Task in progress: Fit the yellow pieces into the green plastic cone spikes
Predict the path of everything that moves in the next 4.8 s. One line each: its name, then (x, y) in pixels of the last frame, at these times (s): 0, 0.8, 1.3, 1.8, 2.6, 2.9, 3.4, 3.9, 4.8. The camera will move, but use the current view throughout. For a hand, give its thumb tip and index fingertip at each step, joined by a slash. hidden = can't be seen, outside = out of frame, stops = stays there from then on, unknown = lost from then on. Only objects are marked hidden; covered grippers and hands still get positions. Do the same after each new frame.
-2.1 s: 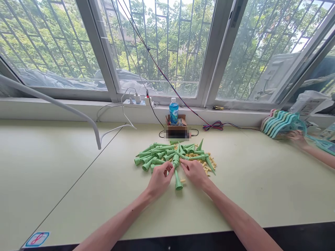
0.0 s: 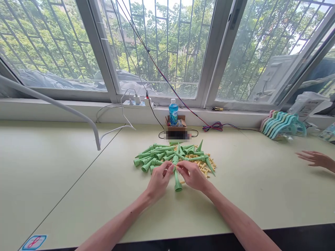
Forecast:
green plastic cone spike: (177, 183) (177, 183) (177, 183) (179, 185) (180, 189) (182, 189) (181, 175) (174, 167) (171, 167)
small yellow plastic piece: (176, 166) (176, 166) (180, 162) (181, 161) (180, 162) (181, 161) (182, 160) (182, 159) (177, 163)
left hand: (174, 166)/(174, 170) (174, 167)/(173, 174) (175, 170)/(174, 177) (182, 181)/(181, 181) (184, 187)/(184, 188) (185, 190)/(186, 188) (178, 173)/(179, 174) (171, 163)/(171, 165) (176, 167)/(173, 162)
right hand: (178, 168)/(176, 170) (179, 167)/(176, 169) (183, 163)/(180, 165) (183, 162)/(181, 164) (184, 162)/(181, 164) (184, 162)/(181, 164) (186, 160)/(182, 161) (186, 159)/(183, 160) (183, 163)/(180, 164)

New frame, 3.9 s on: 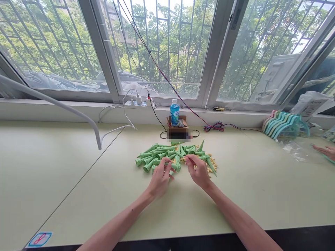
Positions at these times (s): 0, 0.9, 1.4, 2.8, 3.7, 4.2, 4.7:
small yellow plastic piece: (183, 159) (178, 163) (182, 160) (176, 167) stops
left hand: (172, 163)/(172, 164) (177, 167)/(175, 162) (173, 163)/(173, 159) stops
right hand: (187, 159)/(184, 160) (184, 163)/(182, 164) (185, 161)/(183, 162) (180, 167)/(178, 167) (179, 168)/(177, 167) (179, 166)/(178, 170) (180, 165)/(181, 174)

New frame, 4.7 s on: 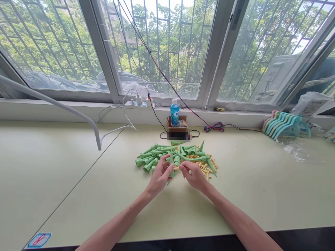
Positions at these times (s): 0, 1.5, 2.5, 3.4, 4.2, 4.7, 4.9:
right hand: (180, 165)/(181, 174) (178, 171)/(178, 171) stops

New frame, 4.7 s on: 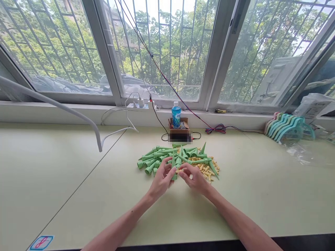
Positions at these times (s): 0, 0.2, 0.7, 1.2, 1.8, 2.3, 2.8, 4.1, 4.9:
right hand: (179, 173)/(179, 173) (180, 174)/(180, 173) (180, 174)/(180, 172) (180, 172)/(180, 174) (180, 171)/(184, 179) (180, 172)/(181, 175) (179, 173)/(179, 172) (180, 173)/(184, 178) (181, 173)/(183, 177)

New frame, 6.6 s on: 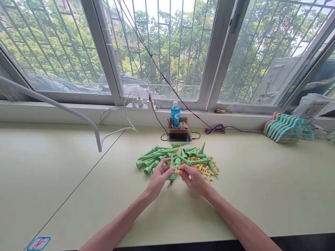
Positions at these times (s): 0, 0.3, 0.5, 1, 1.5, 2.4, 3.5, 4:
green plastic cone spike: (172, 169) (172, 168) (172, 168) (173, 168) (179, 169) (195, 164) (208, 149) (207, 148)
left hand: (176, 166)/(173, 161) (177, 168)/(173, 160) (176, 169)/(173, 160) (176, 169)/(175, 160) (180, 174)/(179, 162) (177, 172)/(178, 167) (178, 175)/(178, 182) (178, 175)/(178, 181)
right hand: (180, 172)/(179, 175) (180, 172)/(181, 177) (180, 172)/(181, 176) (180, 171)/(182, 176) (185, 165)/(182, 168) (191, 161)/(189, 164) (207, 146)/(207, 152) (205, 148)/(204, 150)

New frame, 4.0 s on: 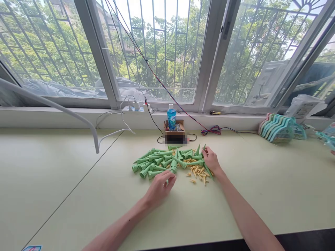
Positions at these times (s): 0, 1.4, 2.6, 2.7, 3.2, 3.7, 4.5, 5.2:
green plastic cone spike: (173, 169) (173, 169) (171, 173) (171, 172) (172, 174) (174, 178) stops
left hand: (175, 177)/(175, 184) (171, 179)/(173, 173) (172, 174)/(172, 173) (172, 172)/(172, 175) (172, 170)/(170, 177) (176, 178)/(172, 185) (176, 181)/(175, 184) (177, 179)/(175, 180)
right hand: (202, 149)/(202, 152) (184, 166)/(181, 160) (180, 168)/(178, 163) (177, 172)/(176, 166) (175, 174)/(173, 170) (185, 164)/(182, 163) (182, 168)/(178, 166) (183, 168)/(180, 168)

